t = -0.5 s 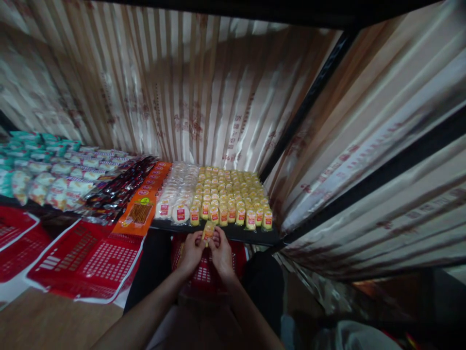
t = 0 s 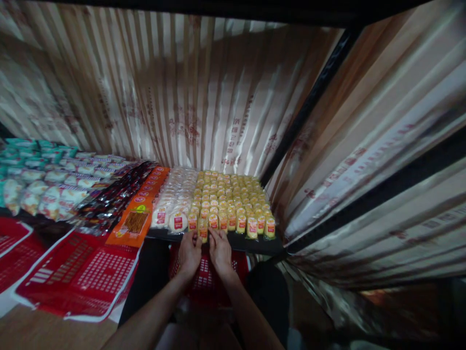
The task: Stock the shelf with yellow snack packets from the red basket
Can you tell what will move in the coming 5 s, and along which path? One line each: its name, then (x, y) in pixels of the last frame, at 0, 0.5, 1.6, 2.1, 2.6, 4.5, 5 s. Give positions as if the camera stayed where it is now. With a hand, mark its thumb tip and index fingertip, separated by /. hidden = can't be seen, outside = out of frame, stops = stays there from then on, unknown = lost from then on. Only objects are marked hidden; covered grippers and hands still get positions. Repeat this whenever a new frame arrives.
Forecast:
left hand: (198, 238)/(198, 233) (201, 234)/(198, 228) (199, 233)/(198, 226) (194, 231)/(193, 223) (197, 230)/(194, 223) unknown

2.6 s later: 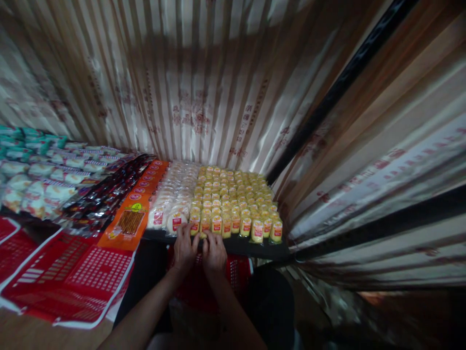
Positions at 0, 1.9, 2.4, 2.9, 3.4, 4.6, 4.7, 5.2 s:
yellow snack packet: hidden hidden hidden hidden (204, 270) (218, 270) (224, 264) (235, 244)

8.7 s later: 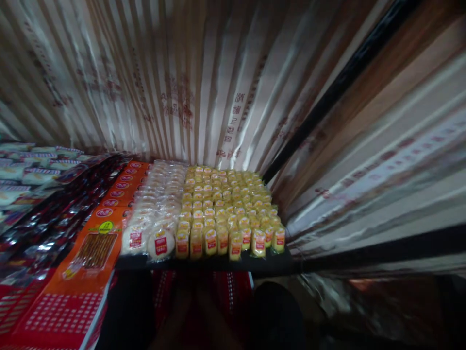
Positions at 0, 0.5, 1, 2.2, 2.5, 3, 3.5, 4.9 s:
yellow snack packet: hidden (198, 294) (200, 299) (249, 269) (251, 262) (262, 275) (259, 289) (252, 253)

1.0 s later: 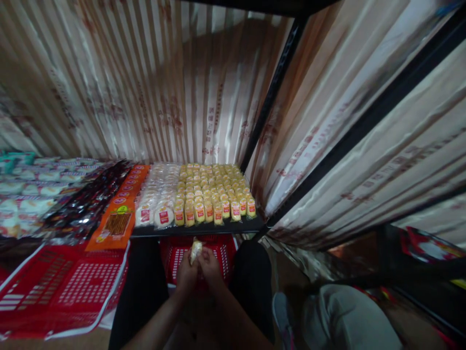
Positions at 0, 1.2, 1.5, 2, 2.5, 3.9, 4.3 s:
yellow snack packet: (196, 252) (227, 225) (230, 221) (235, 225) (231, 230) (230, 215) (228, 213)
left hand: (195, 259)/(194, 253) (223, 235)/(224, 229) (227, 229)/(228, 224) (229, 234)/(232, 230) (224, 231)/(222, 225) (219, 229)/(223, 224) (219, 229)/(225, 222)
right hand: (197, 252)/(199, 251) (230, 231)/(231, 224) (232, 228)/(234, 222) (234, 231)/(233, 226) (238, 231)/(234, 230) (230, 222)/(234, 218) (229, 221)/(233, 216)

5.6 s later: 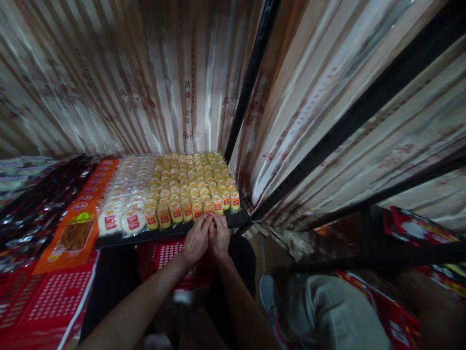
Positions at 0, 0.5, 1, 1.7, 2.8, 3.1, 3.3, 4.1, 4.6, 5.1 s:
left hand: (206, 231)/(214, 218) (207, 230)/(214, 216) (206, 230)/(215, 220) (203, 229)/(212, 219) (205, 230)/(213, 218) (205, 230)/(212, 218) (205, 233)/(212, 220) (196, 233)/(202, 219) (196, 234)/(203, 221) (190, 239)/(200, 224)
right hand: (213, 222)/(209, 215) (218, 218)/(217, 208) (227, 211)/(237, 201) (218, 200)/(236, 193) (213, 202)/(232, 191) (211, 205)/(230, 191) (210, 205)/(230, 191) (210, 204)/(229, 191) (211, 204)/(230, 191) (219, 203)/(234, 194)

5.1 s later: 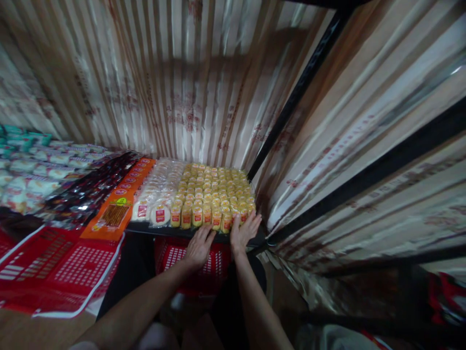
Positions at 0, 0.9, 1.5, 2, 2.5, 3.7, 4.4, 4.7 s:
left hand: (206, 244)/(216, 233) (179, 232)/(184, 219) (185, 221)/(181, 206) (187, 218)/(185, 203) (192, 216)/(194, 203) (200, 226)/(204, 218) (198, 225)/(204, 219) (193, 228)/(196, 217)
right hand: (239, 217)/(254, 212) (195, 227)/(195, 214) (194, 228)/(196, 215) (195, 228)/(196, 214) (197, 230)/(197, 215) (192, 202)/(193, 191) (183, 198)/(184, 188) (194, 205)/(195, 193)

